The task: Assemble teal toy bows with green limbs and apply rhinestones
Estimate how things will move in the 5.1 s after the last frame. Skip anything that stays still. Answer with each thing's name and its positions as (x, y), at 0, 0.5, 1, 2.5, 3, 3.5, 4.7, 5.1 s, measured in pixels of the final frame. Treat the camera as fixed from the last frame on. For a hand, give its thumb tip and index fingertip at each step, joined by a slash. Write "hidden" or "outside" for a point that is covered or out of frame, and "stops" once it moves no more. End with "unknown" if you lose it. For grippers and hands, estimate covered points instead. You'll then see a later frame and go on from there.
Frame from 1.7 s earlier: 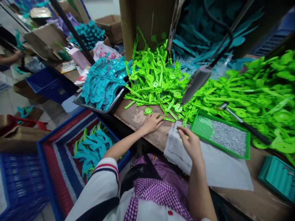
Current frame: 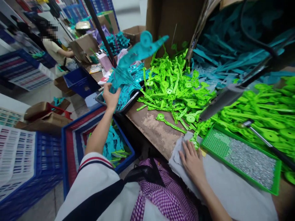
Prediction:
teal toy bow body: (127, 64) (169, 165) (229, 177) (221, 135) (220, 135) (221, 133) stops
left hand: (118, 90)/(113, 86) (150, 151)/(155, 148) (209, 155)/(216, 156) (213, 156)/(210, 152) (208, 164)/(211, 149) (207, 163)/(210, 148) (206, 163)/(210, 149) (205, 161)/(209, 146)
right hand: (181, 152)/(182, 142) (220, 210)/(201, 181) outside (215, 162)/(217, 163) (285, 211)/(284, 204) outside outside outside

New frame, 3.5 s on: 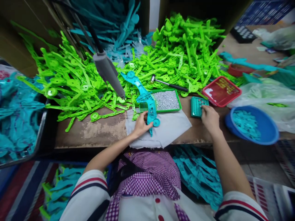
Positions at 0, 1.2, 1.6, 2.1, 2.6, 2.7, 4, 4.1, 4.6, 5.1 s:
right hand: (204, 110)/(202, 105) (199, 111)/(199, 109) (204, 110)/(204, 108) (201, 109)/(203, 108) (150, 109)/(149, 111) (152, 110)/(150, 110) (160, 116)/(161, 117) (156, 111)/(156, 111) (166, 115)/(166, 108) (198, 105)/(201, 108)

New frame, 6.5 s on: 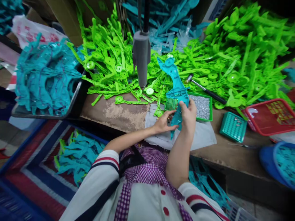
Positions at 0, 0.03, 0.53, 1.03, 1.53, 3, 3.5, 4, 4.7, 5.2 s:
teal toy bow body: (178, 92) (178, 91) (201, 124) (172, 130) (164, 128) (165, 128) (165, 126) (164, 125) (166, 128) (166, 128)
left hand: (179, 128)/(177, 112) (179, 128)/(177, 112) (176, 116)/(171, 102) (142, 137)/(143, 137) (134, 121)/(133, 122) (154, 116)/(153, 116) (146, 134)/(150, 128) (106, 136)/(105, 136) (160, 134)/(163, 127) (164, 133)/(168, 130)
right hand: (181, 101)/(181, 98) (182, 101)/(182, 99) (202, 135)/(203, 131) (184, 137)/(180, 131) (178, 132)/(178, 124) unknown

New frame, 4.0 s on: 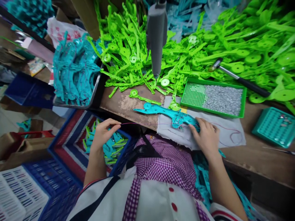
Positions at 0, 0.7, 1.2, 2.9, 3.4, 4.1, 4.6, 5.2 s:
teal toy bow body: (178, 118) (181, 121) stops
left hand: (120, 125)/(119, 124) (174, 126)/(177, 119) (178, 126)/(183, 123) (172, 127)/(168, 118) (177, 117)/(173, 122) (178, 121)/(179, 124) (178, 124)/(178, 124) (176, 123)/(177, 121)
right hand: (191, 125)/(195, 117) (181, 123)/(179, 130) (178, 132)/(182, 141) (204, 119)/(200, 123) (193, 127)/(192, 129) (188, 127)/(186, 131) (185, 128)/(185, 128) (182, 124)/(181, 125)

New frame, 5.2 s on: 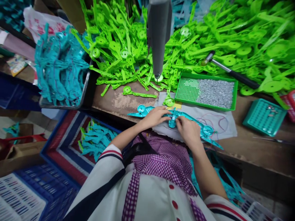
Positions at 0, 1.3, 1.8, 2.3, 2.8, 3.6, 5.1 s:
left hand: (170, 119)/(171, 117) (144, 99)/(144, 101) (140, 102)/(139, 104) (144, 104)/(143, 106) (120, 93)/(120, 97) (118, 102)/(119, 102) (128, 97)/(126, 93)
right hand: (176, 120)/(176, 121) (184, 130)/(189, 114) (209, 132)/(212, 129) (210, 131)/(212, 135) (179, 123)/(187, 111) (186, 126)/(186, 115) (126, 86)/(126, 88)

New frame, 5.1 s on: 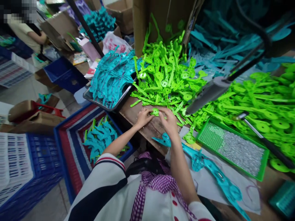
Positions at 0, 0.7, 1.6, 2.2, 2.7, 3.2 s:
green bow limb: hidden hidden (182, 99) (170, 110) (173, 116) (174, 116)
left hand: (153, 117)/(152, 112) (178, 91)/(179, 81) (180, 101)/(179, 104) (167, 117)/(165, 122) (167, 126)/(165, 130) (176, 106)/(178, 99)
right hand: (161, 113)/(159, 113) (178, 151)/(175, 147) (181, 158)/(177, 154) (178, 138)/(175, 136) (173, 119)/(172, 117) (186, 102)/(186, 95)

